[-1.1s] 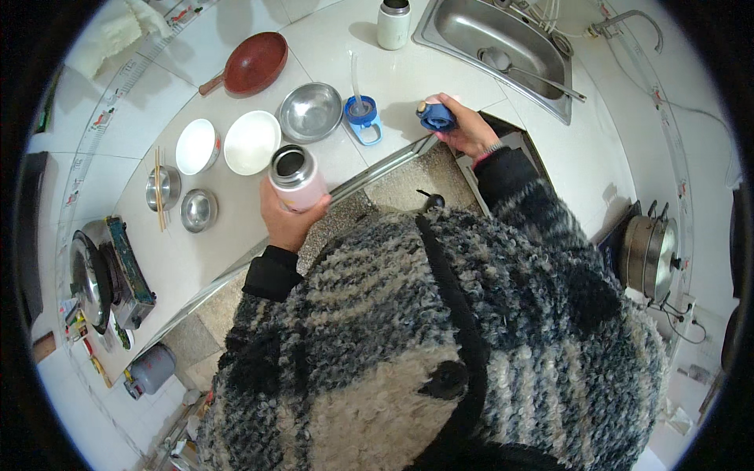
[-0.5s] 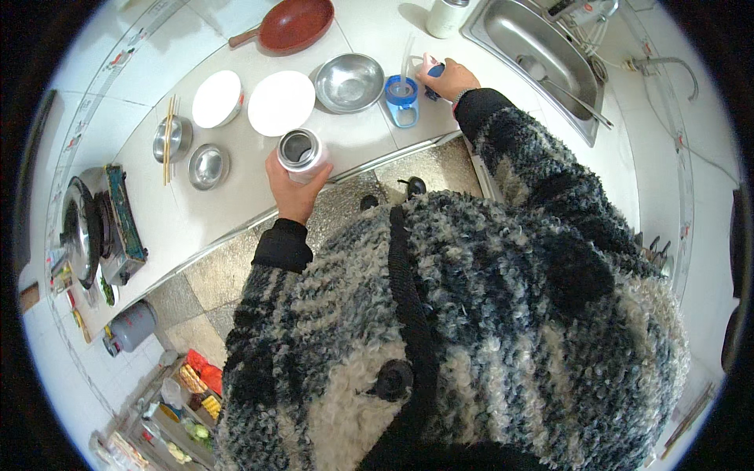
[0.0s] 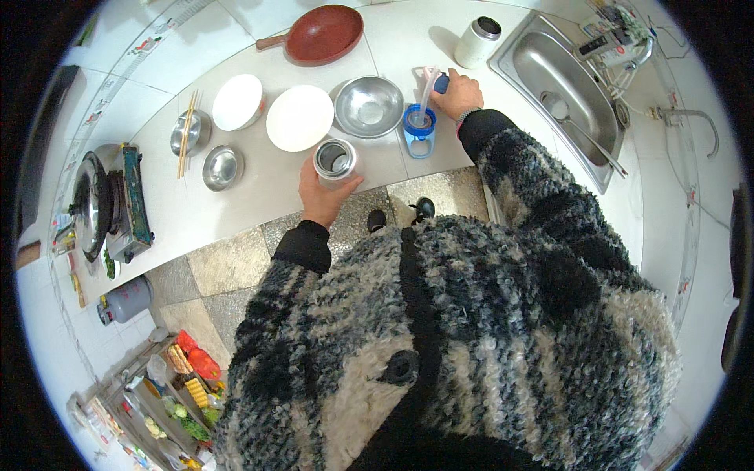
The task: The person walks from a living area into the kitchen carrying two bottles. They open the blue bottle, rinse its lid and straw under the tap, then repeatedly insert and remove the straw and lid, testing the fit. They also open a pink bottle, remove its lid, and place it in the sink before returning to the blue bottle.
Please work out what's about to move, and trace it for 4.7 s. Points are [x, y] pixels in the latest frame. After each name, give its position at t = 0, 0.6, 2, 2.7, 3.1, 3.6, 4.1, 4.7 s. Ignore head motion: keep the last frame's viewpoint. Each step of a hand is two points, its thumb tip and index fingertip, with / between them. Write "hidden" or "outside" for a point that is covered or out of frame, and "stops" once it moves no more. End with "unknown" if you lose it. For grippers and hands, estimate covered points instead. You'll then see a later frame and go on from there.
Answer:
pink thermos bottle: [336, 162] [332, 159] hidden [368, 116] [368, 116] [368, 116] hidden hidden
blue lid with straw: [418, 124] [418, 124] [405, 107] [490, 157] [566, 235] [592, 288] [524, 356] [406, 383]
left hand: [357, 180]/[328, 151] [355, 170]/[324, 147] [382, 120]/[384, 88] [494, 172]/[500, 133] [586, 258]/[594, 223] [613, 305]/[620, 287] [516, 370]/[533, 358] [396, 390]/[408, 391]
right hand: [429, 90]/[451, 78] [442, 95]/[461, 75] [402, 152]/[433, 55] [523, 184]/[531, 146] [595, 276]/[610, 247] [616, 329]/[626, 314] [527, 381]/[541, 379] [399, 399]/[410, 399]

